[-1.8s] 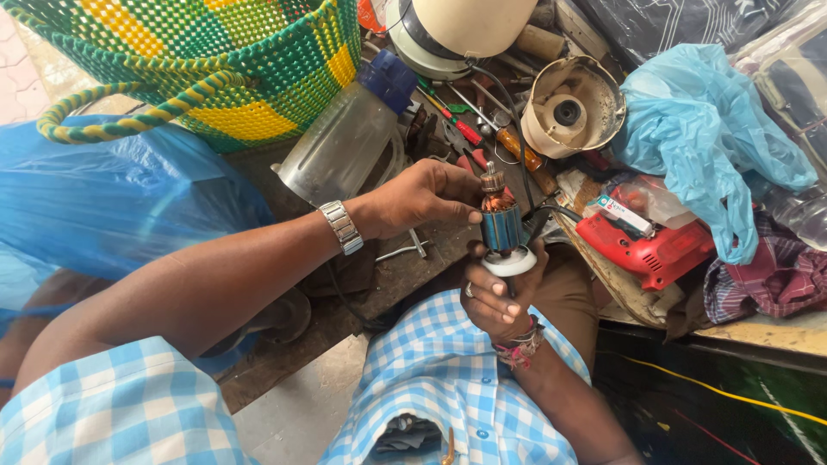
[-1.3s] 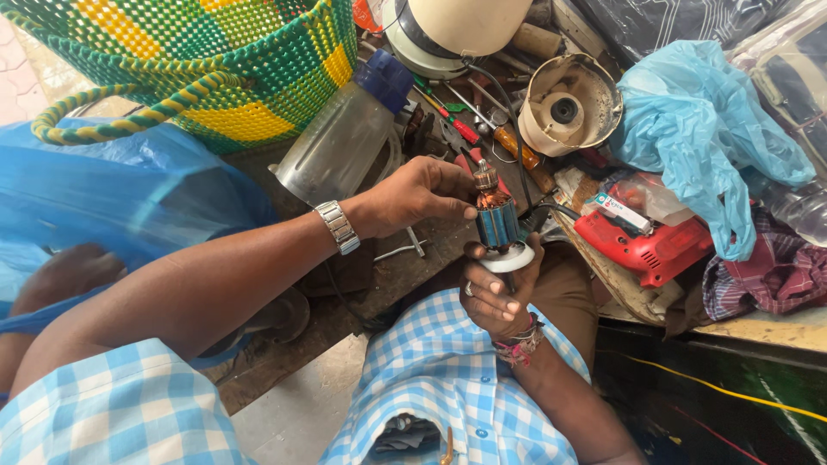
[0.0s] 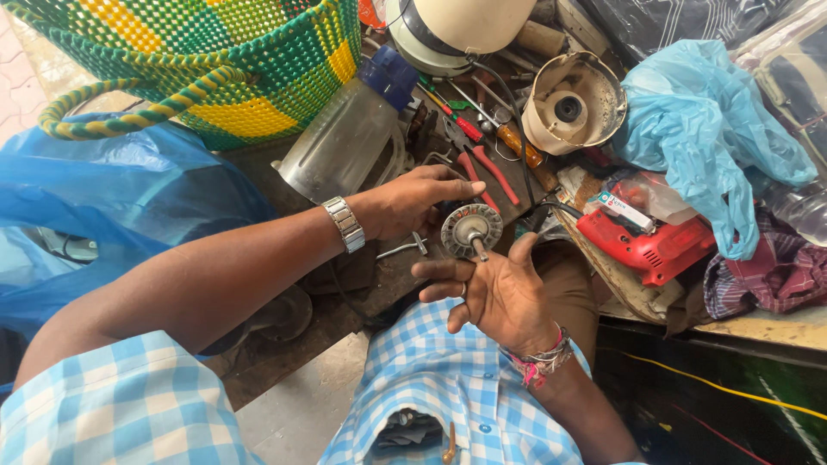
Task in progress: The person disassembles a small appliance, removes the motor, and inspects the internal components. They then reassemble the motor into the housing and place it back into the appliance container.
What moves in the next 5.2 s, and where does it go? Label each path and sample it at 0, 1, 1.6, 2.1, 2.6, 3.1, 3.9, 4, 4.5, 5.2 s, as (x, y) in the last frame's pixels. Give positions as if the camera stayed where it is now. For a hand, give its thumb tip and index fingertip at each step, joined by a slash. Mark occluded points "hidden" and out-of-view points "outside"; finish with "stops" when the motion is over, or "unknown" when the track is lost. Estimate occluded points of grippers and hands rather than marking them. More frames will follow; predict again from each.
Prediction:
motor armature with blue core and white fan: (465, 220) (436, 165) (442, 158) (428, 173) stops
round silver metal motor housing: hidden (263, 254) (301, 240) (543, 169) (571, 181) (592, 180) (610, 187) (609, 187) (607, 187) (600, 185)
left hand: (479, 186)/(470, 190) (457, 176)/(414, 96) (211, 219)/(238, 198) (449, 187)/(416, 98) (448, 188)/(423, 100) (446, 192)/(426, 106) stops
right hand: (537, 232)/(440, 237) (459, 268)/(468, 219) (398, 258)/(367, 200) (558, 203)/(589, 177) (582, 211)/(612, 190) (586, 209)/(622, 195) (612, 224)/(641, 215) (612, 225)/(641, 216) (616, 226)/(639, 216) (610, 224)/(634, 216)

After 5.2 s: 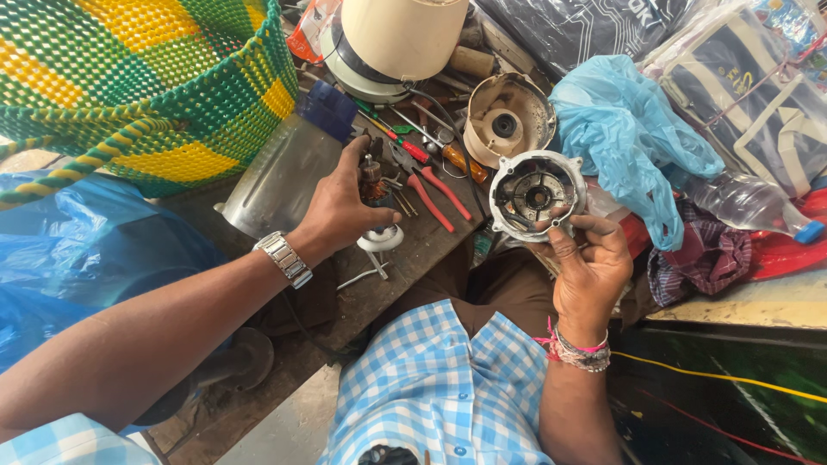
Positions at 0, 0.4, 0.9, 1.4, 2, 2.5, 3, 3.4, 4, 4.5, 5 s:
motor armature with blue core and white fan: (376, 199) (374, 199) (375, 199) (384, 197) (415, 221) (439, 233) (436, 237) (440, 239) (438, 237) (432, 242) (443, 231)
round silver metal motor housing: (538, 195) (500, 209) (413, 238) (413, 241) (413, 251) (402, 250) stops
left hand: (395, 220)/(364, 135) (394, 219)/(361, 136) (395, 216)/(358, 134) (401, 214)/(358, 126) (424, 228)/(389, 142) (419, 221)/(423, 187) (418, 213)/(422, 194) (409, 201)/(411, 202) (397, 203)/(398, 204) (397, 208)/(401, 205) (392, 172)/(388, 181)
right hand: (554, 229)/(573, 220) (521, 233)/(535, 223) (441, 249)/(445, 237) (450, 244)/(460, 218) (434, 255)/(430, 223) (475, 230)/(412, 246) (469, 235)/(405, 254) (484, 246)/(445, 252) (442, 273)/(470, 221) (478, 246)/(442, 256) (452, 270)/(473, 232)

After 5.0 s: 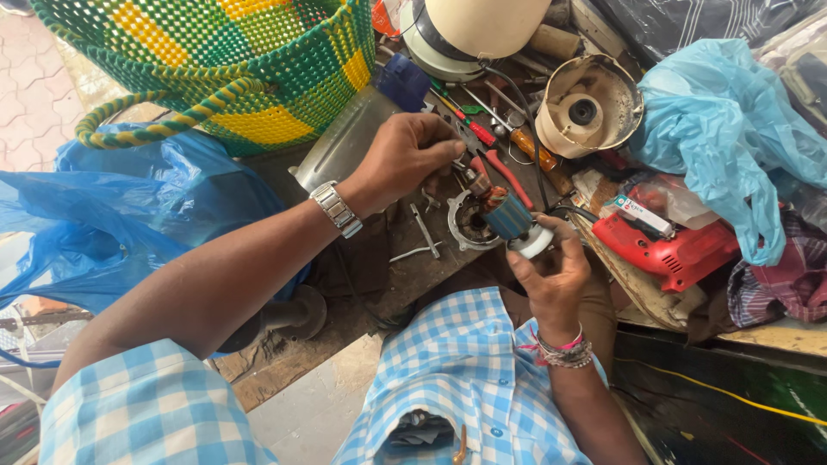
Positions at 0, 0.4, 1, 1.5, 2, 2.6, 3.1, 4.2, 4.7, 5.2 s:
motor armature with blue core and white fan: (508, 213) (515, 211) (513, 213) (504, 227) (501, 228) (499, 214) (491, 206) (460, 160) stops
left hand: (463, 146)/(457, 155) (454, 153)/(459, 139) (460, 178)/(468, 164) (483, 204)/(489, 186) (484, 201)/(490, 188) (485, 198)/(502, 172) (492, 226)/(503, 168) (471, 171)/(446, 130) stops
right hand: (512, 254)/(539, 218) (527, 248)/(543, 216) (527, 249)/(539, 216) (534, 245)/(499, 210) (532, 245)/(494, 214) (531, 241)/(489, 226) (529, 235)/(482, 228) (489, 244)/(454, 247) (482, 250)/(453, 246) (478, 252)/(453, 247)

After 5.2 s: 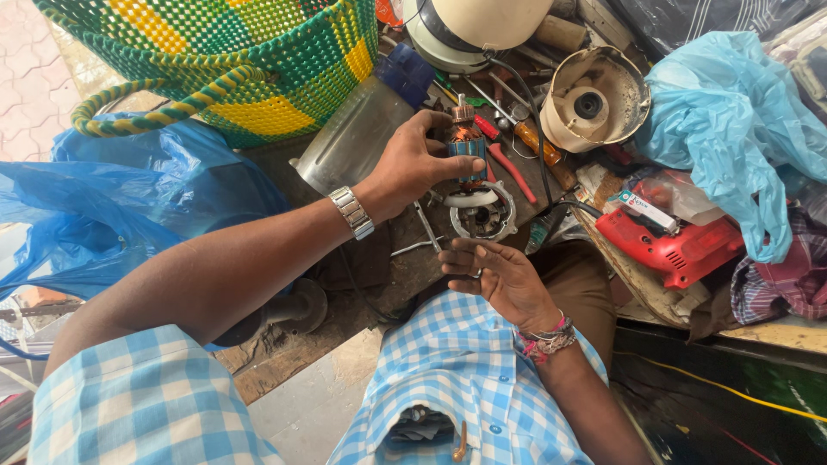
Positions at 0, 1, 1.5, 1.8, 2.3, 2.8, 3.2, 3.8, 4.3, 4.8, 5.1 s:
motor armature with blue core and white fan: (467, 155) (469, 160) (455, 166) (460, 204) (463, 209) (463, 211) (463, 213) (463, 215) (470, 200) (422, 250) (375, 258)
left hand: (478, 168)/(451, 122) (478, 174)/(454, 122) (456, 150)/(469, 155) (471, 166)/(488, 179) (479, 168)/(496, 187) (481, 173)/(493, 183) (483, 176)/(491, 180) (483, 181)/(490, 181) (490, 198)/(492, 157) (469, 174)/(478, 109) (466, 203)/(486, 171)
right hand: (482, 249)/(456, 243) (483, 250)/(460, 243) (519, 240)/(471, 251) (567, 216)/(475, 244) (558, 209)/(463, 245) (553, 208)/(462, 247) (551, 209)/(461, 248) (547, 209)/(461, 249) (526, 208)/(481, 216) (419, 250)/(417, 239) (357, 267)/(366, 228)

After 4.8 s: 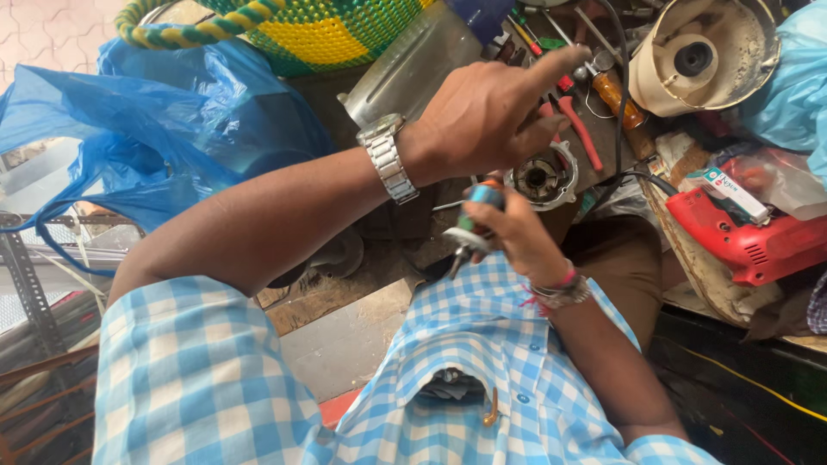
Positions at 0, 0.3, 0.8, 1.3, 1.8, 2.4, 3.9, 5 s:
motor armature with blue core and white fan: (483, 204) (427, 208) (427, 207) (432, 199) stops
round silver metal motor housing: (540, 174) (540, 174) (540, 174) (540, 174) (607, 158) (768, 167) (748, 170) (740, 172)
left hand: (547, 125)/(575, 45) (537, 158)/(568, 123) (541, 168)/(566, 135) (521, 177)/(518, 160) (500, 193)/(514, 166) (495, 200)/(506, 176) (505, 164)/(526, 151) (506, 168)/(530, 151)
right hand: (474, 205)/(471, 193) (404, 216)/(416, 176) (410, 218)/(426, 189) (584, 184)/(586, 180) (610, 184)/(622, 185) (735, 212)/(761, 225) (722, 216)/(749, 227) (714, 218)/(742, 221)

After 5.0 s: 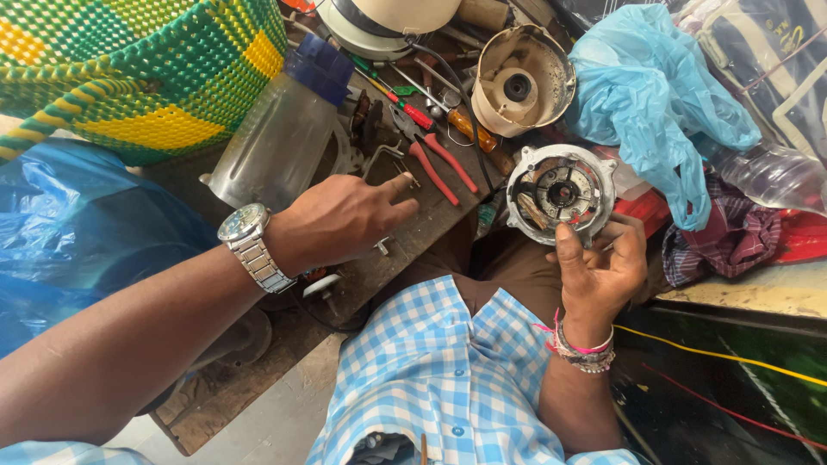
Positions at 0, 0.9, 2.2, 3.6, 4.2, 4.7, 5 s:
round silver metal motor housing: (561, 194) (558, 195) (426, 213) (418, 222) (406, 216) (410, 211) (410, 211)
left hand: (379, 220)/(397, 199) (396, 221)/(419, 193) (392, 187)/(375, 186) (397, 190)/(382, 184) (394, 203)/(377, 195) (379, 197)/(372, 191) (380, 196)/(366, 191)
right hand: (561, 229)/(583, 226) (558, 231)/(579, 229) (432, 239)/(436, 227) (427, 247)/(428, 243) (435, 228)/(444, 213) (512, 378)/(479, 367) (539, 447)/(499, 427)

